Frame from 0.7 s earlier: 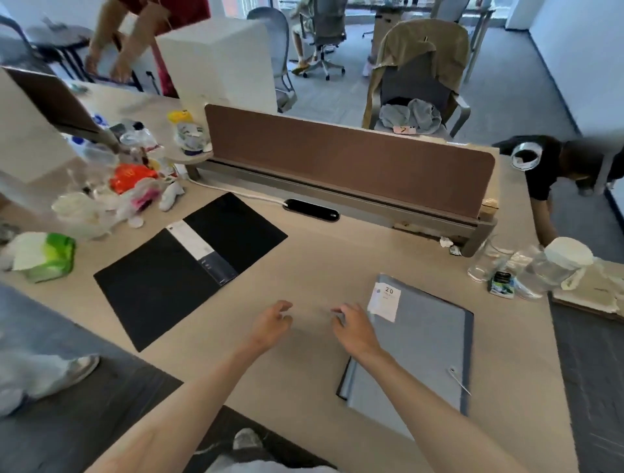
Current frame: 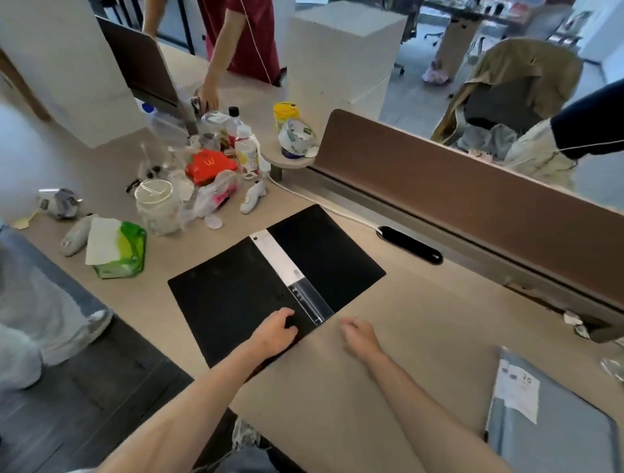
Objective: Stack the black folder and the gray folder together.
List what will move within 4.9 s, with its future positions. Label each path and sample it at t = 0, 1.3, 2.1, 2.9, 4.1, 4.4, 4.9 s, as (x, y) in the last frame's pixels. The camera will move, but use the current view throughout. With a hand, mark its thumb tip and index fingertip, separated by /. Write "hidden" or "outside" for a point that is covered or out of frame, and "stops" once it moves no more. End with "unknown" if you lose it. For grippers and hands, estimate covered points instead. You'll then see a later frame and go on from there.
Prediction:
black folder with white spine label: (280, 278) (339, 240) (349, 267) (354, 329) (410, 355) (410, 355) hidden
gray folder with string clasp: (554, 429) (554, 429) (554, 429) (554, 429) outside (553, 453) (400, 360)
left hand: (295, 327)/(294, 311) (335, 239)/(293, 239) (299, 242)/(303, 240) (335, 330)/(350, 308) outside/(536, 444) (566, 452)/(536, 423) (389, 353)/(379, 335)
right hand: (344, 328)/(335, 326) (374, 285)/(370, 283) (398, 265)/(399, 271) (373, 342)/(396, 341) outside outside (450, 362)/(451, 376)

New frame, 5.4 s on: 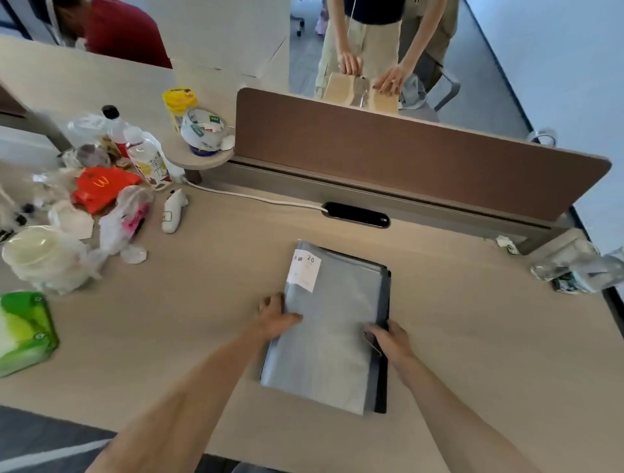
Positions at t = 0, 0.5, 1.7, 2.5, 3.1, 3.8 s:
black folder with white spine label: hidden hidden (347, 238) (408, 253) hidden hidden
gray folder with string clasp: (330, 327) (326, 315) (341, 258) (405, 260) (524, 320) (529, 301)
left hand: (307, 315)/(285, 300) (312, 307)/(302, 293) (300, 253)/(282, 212) (362, 265)/(357, 227) (490, 310)/(458, 290) (499, 290)/(459, 271)
right hand: (363, 320)/(373, 323) (363, 316)/(376, 315) (387, 258)/(396, 240) (428, 288)/(449, 277) (534, 330)/(532, 332) (535, 313)/(539, 311)

